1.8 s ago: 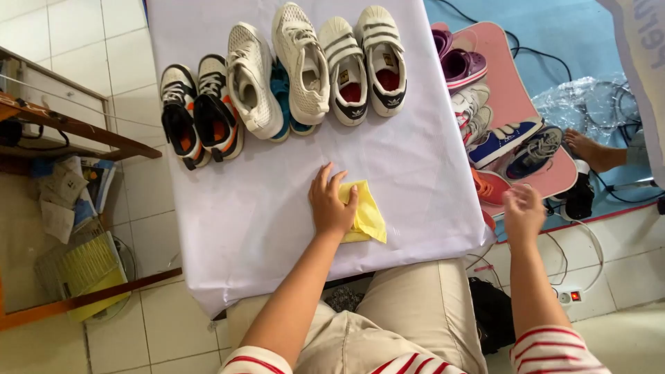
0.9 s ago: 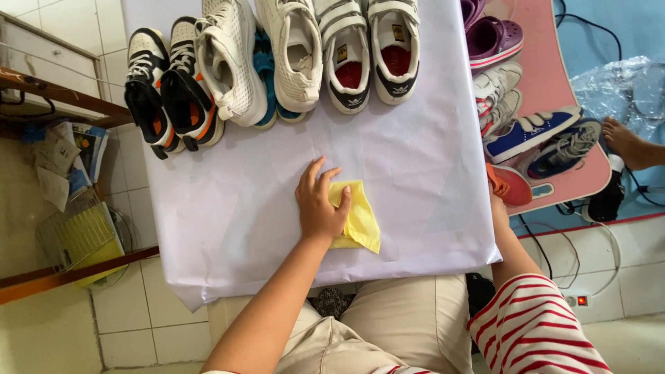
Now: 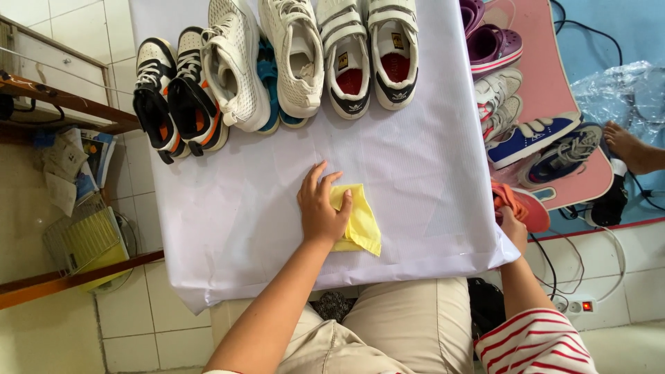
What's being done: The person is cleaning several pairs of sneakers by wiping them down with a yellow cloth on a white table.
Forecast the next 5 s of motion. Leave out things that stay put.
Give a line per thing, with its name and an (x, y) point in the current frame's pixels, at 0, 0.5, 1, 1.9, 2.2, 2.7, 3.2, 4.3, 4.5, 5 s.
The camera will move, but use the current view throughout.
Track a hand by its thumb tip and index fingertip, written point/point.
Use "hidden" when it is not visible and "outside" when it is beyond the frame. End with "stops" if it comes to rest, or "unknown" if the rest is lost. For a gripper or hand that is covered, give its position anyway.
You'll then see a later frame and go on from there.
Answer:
yellow cloth: (357, 220) (355, 224) (353, 225) (226, 302) (244, 298) (316, 311) (408, 235) (392, 237) stops
pink and orange sneaker: hidden (515, 272) (578, 242) (304, 254) (285, 248) (272, 264) (313, 239) (310, 228) (308, 228) (313, 231)
pink and orange sneaker: (516, 206) (553, 246) (642, 259) (226, 250) (145, 281) stops
left hand: (348, 193)/(341, 176) (345, 195)/(339, 180) (343, 196)/(341, 189) (181, 269)/(191, 282) (202, 262)/(213, 275) (289, 302)/(287, 287) (265, 238)/(235, 197) (299, 275)/(270, 234) (297, 274)/(271, 231) (284, 259)/(273, 224)
right hand: (493, 217)/(500, 212) (538, 254)/(542, 250) (607, 247)/(622, 253) (317, 242)/(316, 216) (298, 244)/(279, 195) (323, 305)/(321, 277) (435, 232)/(407, 222) (431, 231)/(393, 216) stops

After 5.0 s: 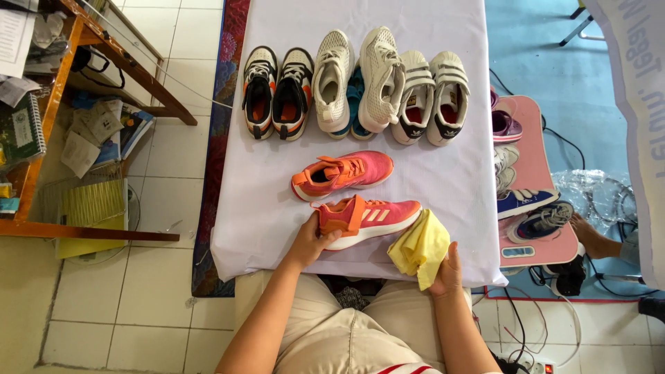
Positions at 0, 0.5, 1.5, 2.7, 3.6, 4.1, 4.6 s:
yellow cloth: (420, 247) (423, 249) (473, 230) (424, 244) (398, 252) (385, 238) (401, 233)
left hand: (344, 233)/(334, 207) (339, 236)/(315, 201) (338, 237)/(321, 204) (341, 240)/(322, 207) (394, 270)/(395, 234) (366, 240)/(372, 213) (393, 281)/(391, 220)
right hand: (456, 239)/(422, 229) (440, 247)/(427, 233) (474, 234)/(486, 229) (437, 243)/(446, 233) (406, 250)/(410, 233) (405, 250)/(408, 245) (396, 252)/(407, 230)

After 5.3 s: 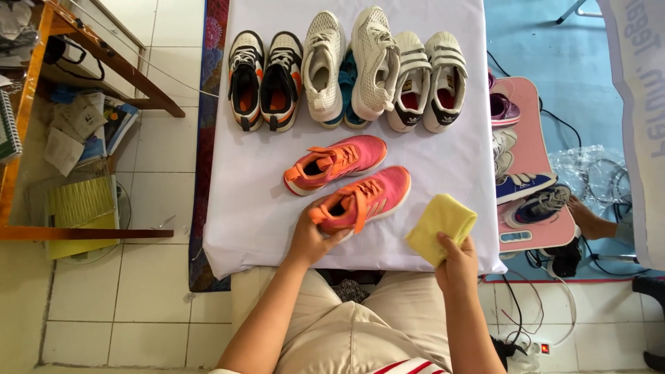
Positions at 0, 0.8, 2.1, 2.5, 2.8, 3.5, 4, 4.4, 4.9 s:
yellow cloth: (441, 228) (404, 193) (410, 186) (392, 209) (417, 192) (411, 207) (389, 200) (414, 195) (392, 218)
right hand: (440, 234)/(452, 222) (405, 220)/(398, 189) (410, 209)/(409, 178) (393, 234)/(382, 204) (413, 217)/(414, 185) (412, 233)/(403, 200) (389, 227)/(380, 191) (412, 220)/(410, 186) (391, 244)/(384, 211)

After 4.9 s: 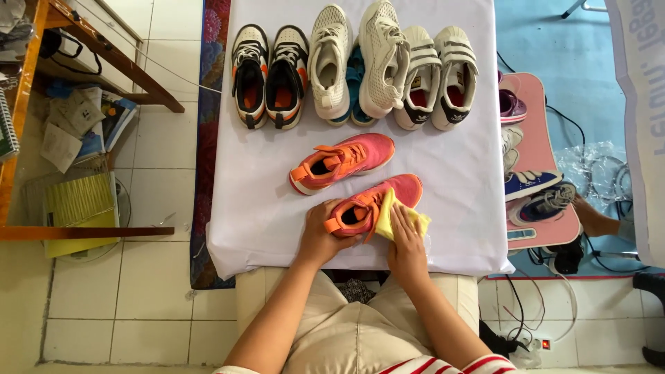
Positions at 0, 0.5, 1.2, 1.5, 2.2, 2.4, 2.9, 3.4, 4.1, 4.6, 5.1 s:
yellow cloth: (398, 217) (415, 184) (422, 193) (424, 187) (421, 186) (421, 186) (421, 186) (423, 186) (388, 224) (400, 202) (408, 192)
left hand: (362, 240)/(344, 202) (364, 239)/(343, 201) (365, 237)/(345, 202) (366, 237)/(344, 200) (367, 237)/(346, 201) (367, 236)/(345, 201) (366, 236)/(346, 201) (366, 237)/(346, 199) (357, 224)/(349, 196) (359, 227)/(346, 196) (359, 229)/(346, 198)
right hand: (397, 243)/(390, 210) (415, 206)/(407, 173) (411, 218)/(417, 181) (415, 211)/(417, 175) (415, 209)/(417, 174) (415, 208)/(417, 175) (414, 207)/(417, 174) (414, 208)/(417, 175) (388, 244)/(376, 218) (406, 231)/(400, 193) (414, 216)/(410, 179)

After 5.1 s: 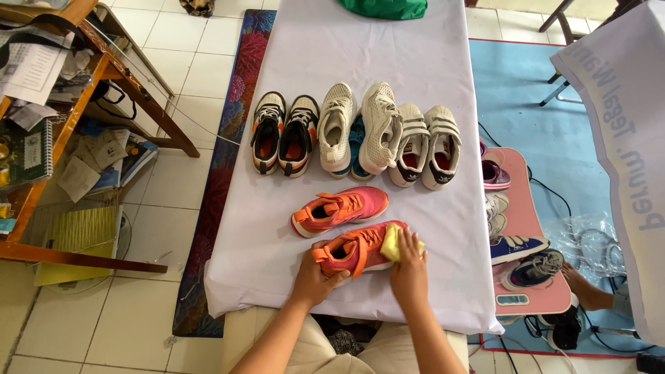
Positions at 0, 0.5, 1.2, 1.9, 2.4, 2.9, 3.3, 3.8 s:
yellow cloth: (398, 243) (388, 257) (421, 268) (403, 256) (385, 281) (409, 247) (408, 233) (386, 279)
right hand: (403, 267)/(400, 231) (390, 285)/(383, 247) (419, 295)/(425, 259) (401, 280)/(398, 248) (386, 304)/(372, 275) (406, 268)/(400, 234) (407, 253)/(404, 220) (387, 302)/(375, 271)

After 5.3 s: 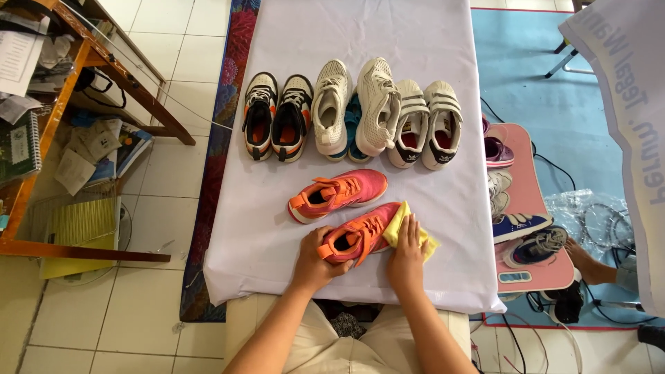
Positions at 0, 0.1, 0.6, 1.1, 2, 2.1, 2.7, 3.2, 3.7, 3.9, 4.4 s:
yellow cloth: (407, 230) (412, 222) (408, 224) (390, 249) (408, 219) (410, 216) (401, 232) (384, 257) (403, 240) (411, 226) (412, 223)
left hand: (354, 262)/(334, 230) (354, 263)/(334, 231) (353, 263)/(333, 231) (349, 261)/(334, 232) (354, 264)/(334, 232) (353, 264)/(334, 232) (352, 263)/(333, 232) (349, 261)/(333, 233) (351, 262)/(339, 236) (352, 262)/(340, 237) (308, 233)/(310, 240)
right hand: (402, 255)/(407, 219) (408, 246)/(411, 209) (404, 249)/(409, 211) (387, 278)/(383, 239) (405, 242)/(404, 206) (407, 237)/(406, 202) (397, 258)/(396, 221) (386, 283)/(376, 247) (402, 263)/(394, 227) (410, 250)/(401, 213) (410, 247)/(403, 211)

